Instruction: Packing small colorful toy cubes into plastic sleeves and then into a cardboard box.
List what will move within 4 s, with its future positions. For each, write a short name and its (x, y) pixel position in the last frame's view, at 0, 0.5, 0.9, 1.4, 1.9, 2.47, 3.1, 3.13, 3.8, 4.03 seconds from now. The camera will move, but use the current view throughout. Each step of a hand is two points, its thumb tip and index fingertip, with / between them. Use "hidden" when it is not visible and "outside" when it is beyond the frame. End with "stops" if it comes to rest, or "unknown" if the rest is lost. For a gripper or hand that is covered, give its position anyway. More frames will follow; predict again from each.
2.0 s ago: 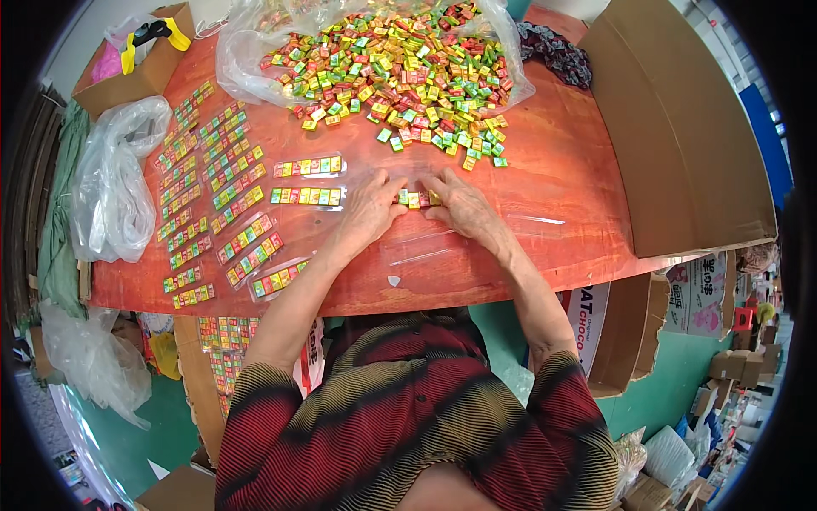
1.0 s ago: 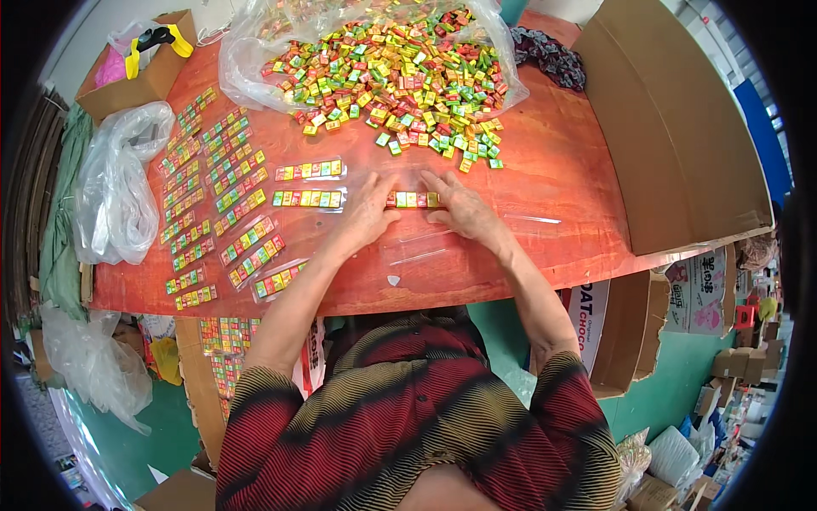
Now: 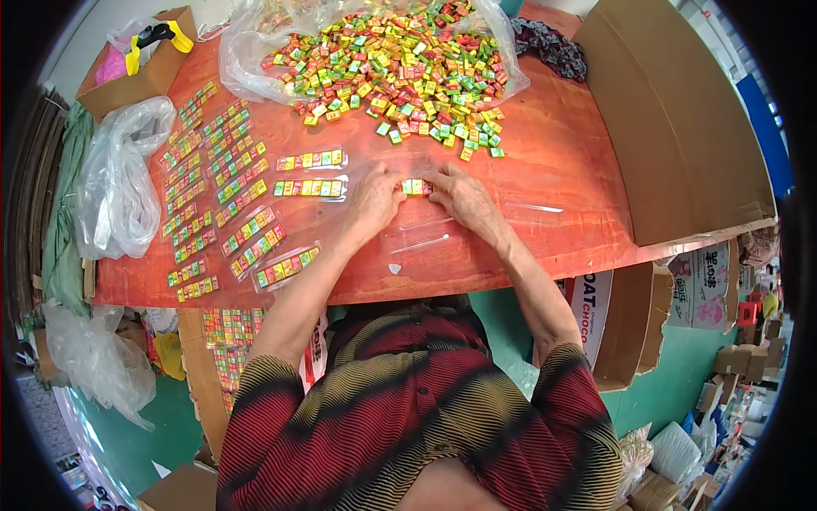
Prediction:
clear sleeve pack of colorful cubes: (415, 188) (423, 238) (425, 240) (406, 237) (368, 247) stops
left hand: (406, 199)/(410, 181) (425, 262)/(411, 231) (429, 277)/(416, 236) (424, 273)/(407, 227) (421, 261)/(417, 232) (400, 156)/(404, 140) (396, 180)/(396, 163) (396, 179)/(396, 163) (387, 191)/(389, 171) (396, 194)/(395, 169)
right hand: (437, 202)/(425, 180) (450, 261)/(450, 229) (429, 294)/(450, 237) (457, 268)/(467, 227) (465, 257)/(462, 236) (417, 158)/(413, 144) (429, 166)/(429, 155) (422, 168)/(420, 155) (411, 182)/(399, 156) (421, 168)/(414, 153)

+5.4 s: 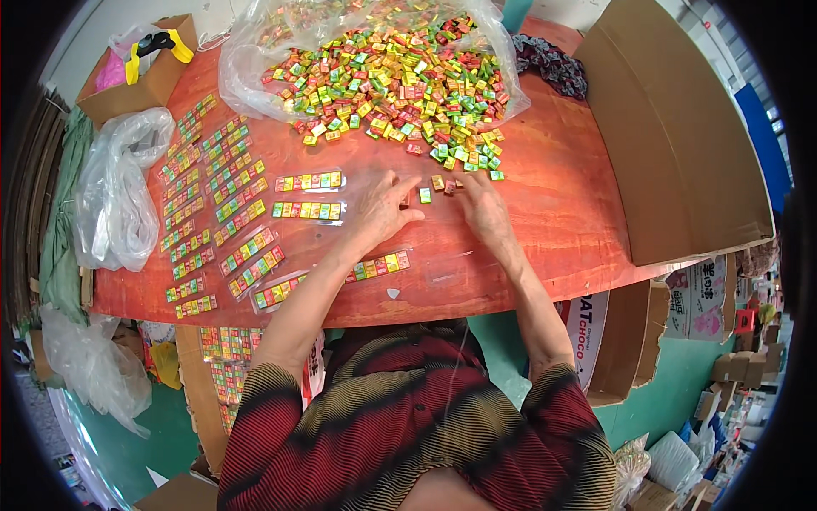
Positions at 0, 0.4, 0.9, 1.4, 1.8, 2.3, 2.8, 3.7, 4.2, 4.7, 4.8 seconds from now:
right hand: (460, 198)/(456, 177) (442, 194)/(436, 178) (455, 197)/(449, 186) (474, 194)/(466, 175) (470, 205)/(465, 188) (468, 209)/(468, 191) (456, 214)/(450, 186) (415, 171)/(408, 163) (426, 161)/(424, 159) (439, 144)/(435, 137) (429, 150)/(424, 146)

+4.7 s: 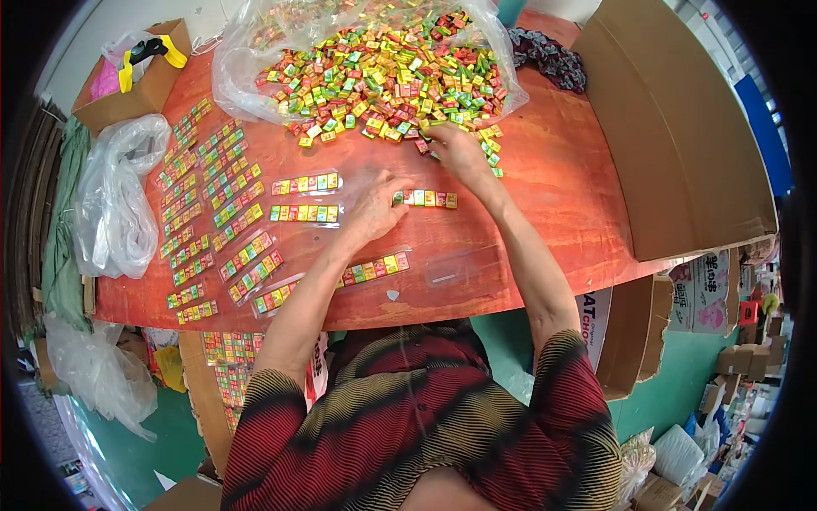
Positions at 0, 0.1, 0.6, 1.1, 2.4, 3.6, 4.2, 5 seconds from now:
clear sleeve pack of colorful cubes: (425, 198) (425, 198) (426, 199) (422, 198) (452, 230) (454, 259) (465, 258) (458, 261)
left hand: (409, 212)/(413, 186) (409, 212)/(414, 186) (415, 215)/(419, 187) (408, 210)/(408, 191) (444, 238)/(440, 230) (453, 295)/(444, 256) (460, 293)/(455, 253) (440, 285)/(438, 250)
right hand: (437, 142)/(433, 134) (427, 148)/(423, 144) (436, 156)/(438, 144) (427, 195)/(428, 175) (469, 239)/(461, 219) (461, 307)/(487, 255) (468, 300)/(490, 244) (463, 284)/(477, 243)

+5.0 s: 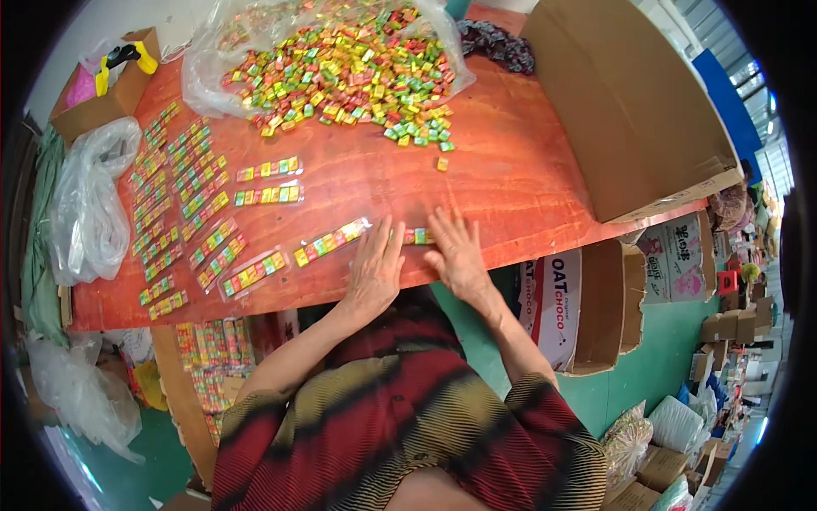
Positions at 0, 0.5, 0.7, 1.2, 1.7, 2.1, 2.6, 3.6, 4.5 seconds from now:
clear sleeve pack of colorful cubes: (332, 241) (332, 241) (332, 241) (332, 241) (327, 259) (323, 307) (301, 330) hidden hidden
clear sleeve pack of colorful cubes: (419, 236) (418, 236) (424, 234) (406, 218) (339, 243) (321, 295) (312, 310) hidden hidden
clear sleeve pack of colorful cubes: (254, 273) (254, 273) (254, 273) (254, 273) (254, 273) (254, 273) (259, 266) (271, 337) (271, 340)
clear sleeve pack of colorful cubes: (268, 195) (268, 195) (268, 195) (268, 195) (268, 195) (268, 195) (268, 195) (268, 195) (293, 291)
left hand: (403, 261)/(398, 226) (378, 289)/(378, 263) (387, 297)/(387, 276) (369, 295)/(369, 280) (338, 290)/(356, 291) (314, 282)/(333, 272) (302, 299)/(316, 294) (283, 323)/(287, 314) (266, 330)/(291, 306)
right hand: (426, 259)/(437, 218) (403, 265)/(401, 227) (429, 230)/(429, 217) (408, 206)/(412, 205) (344, 237)/(348, 228) (331, 284)/(336, 277) (297, 229)/(292, 218) (306, 274)/(306, 265) (325, 279)/(333, 283)

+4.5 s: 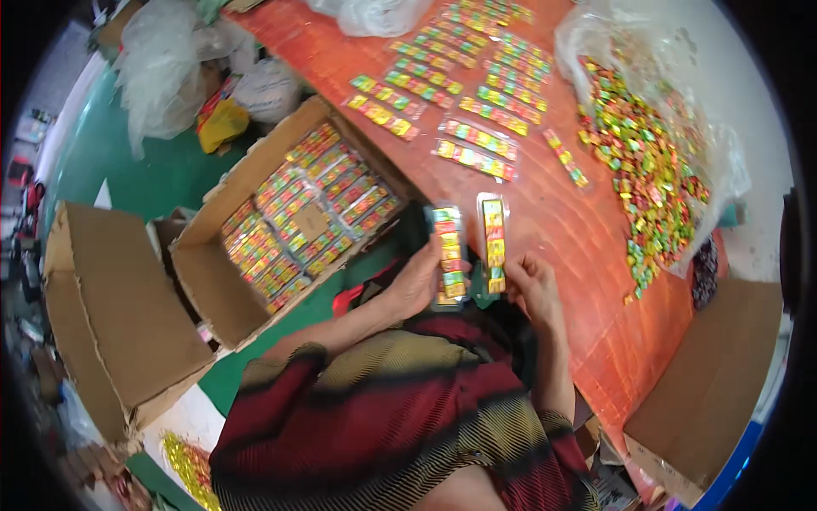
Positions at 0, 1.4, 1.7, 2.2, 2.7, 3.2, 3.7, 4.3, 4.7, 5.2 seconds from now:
clear sleeve pack of colorful cubes: (493, 245) (391, 280) (341, 259) (282, 208) (263, 199) (287, 181) (284, 184) hidden hidden hidden
clear sleeve pack of colorful cubes: (566, 157) (566, 157) (566, 157) (566, 157) (566, 157) (566, 157) (566, 157) (566, 157) (564, 164) (518, 173)
clear sleeve pack of colorful cubes: (475, 160) (475, 160) (475, 160) (475, 160) (475, 160) (475, 160) (475, 160) (475, 160) (475, 160) (489, 188)
clear sleeve pack of colorful cubes: (480, 138) (480, 138) (480, 138) (480, 138) (480, 138) (480, 138) (480, 138) (480, 138) (480, 138) (490, 169)
left hand: (437, 237)/(466, 245) (393, 283)/(400, 276) (342, 263)/(352, 257) (280, 223)/(288, 219) (262, 205)/(265, 203) (281, 188)/(281, 193) (275, 185)/(257, 205) (254, 195)/(238, 207) (447, 181)/(449, 147) (483, 210)/(488, 176)
right hand: (511, 264)/(511, 273) (416, 239)/(417, 240) (362, 227)/(363, 221) (355, 217)/(356, 196) (392, 279)/(386, 271) (400, 292)/(396, 284) (395, 296)/(392, 289) (539, 189)/(538, 179) (579, 175)/(582, 176) (533, 176)/(535, 180)

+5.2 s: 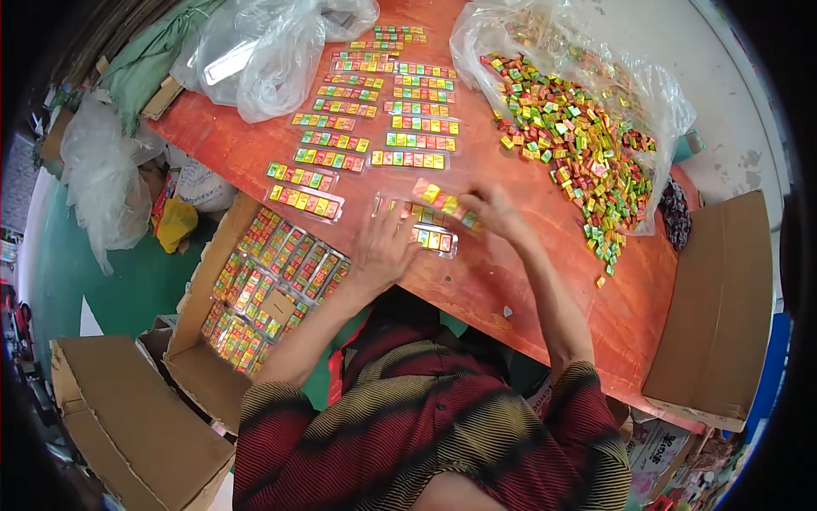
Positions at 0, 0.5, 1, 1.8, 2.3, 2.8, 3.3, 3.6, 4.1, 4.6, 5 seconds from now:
clear sleeve pack of colorful cubes: (446, 203) (416, 215) (439, 215) (442, 222) (446, 222) (416, 236) (398, 256) (393, 274) (371, 287) (362, 284) (364, 284)
clear sleeve pack of colorful cubes: (416, 236) (400, 248) (400, 248) (400, 248) (400, 248) (395, 253) (386, 267) (382, 283) (364, 293) (352, 289) (352, 291)
clear sleeve pack of colorful cubes: (414, 213) (411, 221) (436, 218) (440, 225) (444, 225) (414, 239) (398, 259) (393, 277) (371, 290) (361, 286) (363, 286)
clear sleeve pack of colorful cubes: (408, 160) (408, 160) (408, 160) (408, 160) (408, 160) (408, 160) (408, 160) (408, 160) (405, 161) (402, 189) (408, 219)
left hand: (422, 252)/(415, 219) (382, 262)/(388, 269) (403, 259)/(404, 256) (431, 235)/(431, 228) (424, 229)/(431, 231) (412, 252)/(413, 256) (401, 249)/(405, 260) (395, 266)/(390, 274) (375, 277)/(378, 271) (361, 271)/(366, 267) (358, 270)/(368, 264)
right hand: (462, 199)/(466, 201) (432, 217)/(436, 213) (456, 213)/(463, 218) (458, 215)/(463, 225) (466, 216)/(467, 227) (438, 232)/(442, 234) (415, 253)/(411, 248) (407, 277)/(401, 261) (430, 192)/(427, 172) (426, 206)/(429, 184) (422, 216)/(428, 220)

